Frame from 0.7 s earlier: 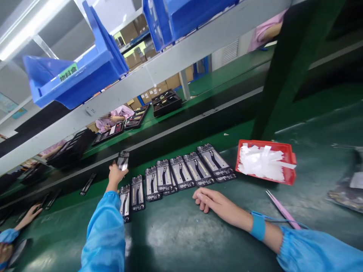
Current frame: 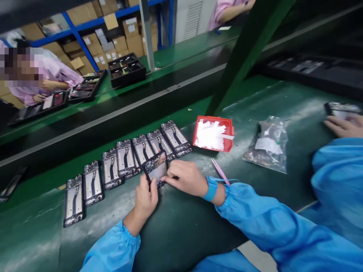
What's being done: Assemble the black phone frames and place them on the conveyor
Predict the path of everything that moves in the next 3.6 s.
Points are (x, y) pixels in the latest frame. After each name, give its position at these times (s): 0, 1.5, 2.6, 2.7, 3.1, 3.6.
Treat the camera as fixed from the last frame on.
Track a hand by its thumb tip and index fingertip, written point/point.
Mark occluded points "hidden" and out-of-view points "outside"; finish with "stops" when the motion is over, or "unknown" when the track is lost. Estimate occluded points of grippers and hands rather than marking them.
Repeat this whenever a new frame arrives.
black phone frame: (156, 168) (168, 171) (165, 173) (166, 172) (166, 173) (162, 167)
left hand: (153, 180)/(150, 176) (157, 175)/(149, 163) (161, 177)/(154, 170) (160, 177)/(154, 170) (157, 175)/(150, 169) (146, 170)/(140, 164)
right hand: (162, 176)/(170, 177) (177, 166)/(175, 168) (164, 177)/(161, 176) (164, 177)/(161, 176) (165, 177)/(160, 176) (173, 161)/(170, 150)

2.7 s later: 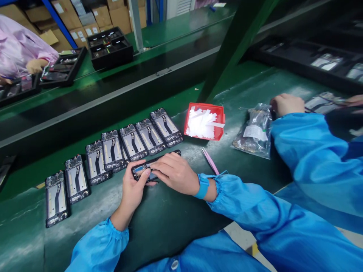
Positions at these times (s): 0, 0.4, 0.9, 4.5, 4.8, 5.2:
black phone frame: (154, 166) (154, 167) (150, 160) (158, 179) (155, 184) (154, 183)
left hand: (150, 169)/(143, 162) (146, 168)/(139, 161) (134, 163)/(128, 157) (148, 165)/(140, 160) (148, 169)/(142, 162) (149, 170)/(144, 162)
right hand: (154, 170)/(150, 169) (154, 170)/(149, 168) (163, 152)/(159, 140) (149, 166)/(143, 155) (154, 174)/(143, 160) (151, 172)/(146, 166)

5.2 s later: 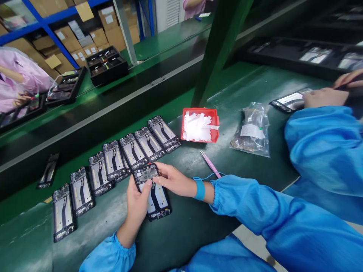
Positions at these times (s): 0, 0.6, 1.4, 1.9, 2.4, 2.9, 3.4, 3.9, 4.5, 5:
black phone frame: (152, 191) (156, 191) (168, 222) (176, 243) stops
black phone frame: (49, 171) (49, 171) (100, 171) (129, 170) (139, 165) (139, 169) (135, 169) (153, 173) (151, 174) (154, 172)
left hand: (150, 177)/(145, 170) (143, 173)/(141, 170) unknown
right hand: (151, 180)/(146, 174) (158, 173)/(145, 168) (157, 227)/(152, 236) (152, 179)/(146, 169) (152, 178)/(152, 177) (173, 150)/(173, 153) (158, 183)/(148, 185) (157, 170)/(155, 172) (156, 175)/(151, 173) (155, 177)/(150, 174)

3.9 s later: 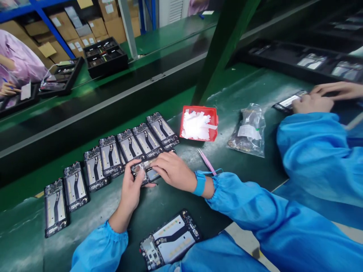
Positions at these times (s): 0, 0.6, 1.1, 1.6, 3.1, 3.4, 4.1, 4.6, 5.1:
black phone frame: (152, 169) (151, 169) (153, 168) (153, 165) (160, 165) (155, 170) (153, 178) (152, 185) (151, 184)
left hand: (144, 169)/(139, 161) (151, 174)/(143, 163) (148, 172)/(143, 164) (142, 169)/(136, 163) (147, 174)/(138, 167) (144, 170)/(136, 166) (152, 174)/(143, 162) (150, 175)/(142, 166) (150, 175)/(145, 168)
right hand: (154, 167)/(152, 168) (153, 172)/(148, 170) (152, 173)/(147, 171) (153, 170)/(148, 167) (148, 170)/(155, 148) (151, 168)/(152, 158) (150, 175)/(149, 166) (150, 175)/(146, 173) (152, 177)/(151, 177)

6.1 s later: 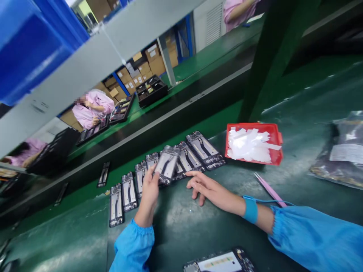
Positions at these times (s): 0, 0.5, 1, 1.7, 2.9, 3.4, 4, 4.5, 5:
black phone frame: (167, 164) (132, 155) stops
black phone frame: (104, 175) (106, 173) (127, 173) (184, 173) (182, 174) (196, 180) (196, 181) (197, 181) (195, 176)
left hand: (158, 168)/(157, 162) (118, 161)/(114, 160) unknown
right hand: (189, 182)/(185, 177) (187, 189)/(187, 194) (186, 190)/(187, 195) (194, 185)/(196, 186) (200, 193)/(188, 191) (199, 181)/(195, 182) (197, 186)/(192, 182) (196, 188)/(191, 183) (208, 172)/(201, 159)

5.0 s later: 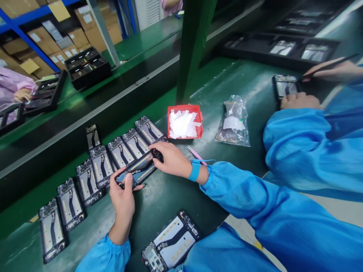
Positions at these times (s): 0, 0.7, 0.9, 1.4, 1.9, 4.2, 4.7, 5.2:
black phone frame: (139, 170) (141, 173) (143, 173) (140, 174) (153, 182) (68, 158) stops
black phone frame: outside outside outside outside outside outside (42, 200) (129, 171)
left hand: (130, 173)/(124, 169) (136, 178)/(127, 174) (140, 180)/(129, 176) (133, 175)/(125, 173) (138, 177)/(135, 166) (28, 187)/(17, 188) unknown
right hand: (156, 159)/(148, 148) (144, 170)/(145, 148) (141, 176)/(145, 153) (154, 162)/(143, 158) (152, 172)/(145, 171) (138, 186)/(144, 190) (138, 185)/(144, 189) (144, 177)/(142, 173)

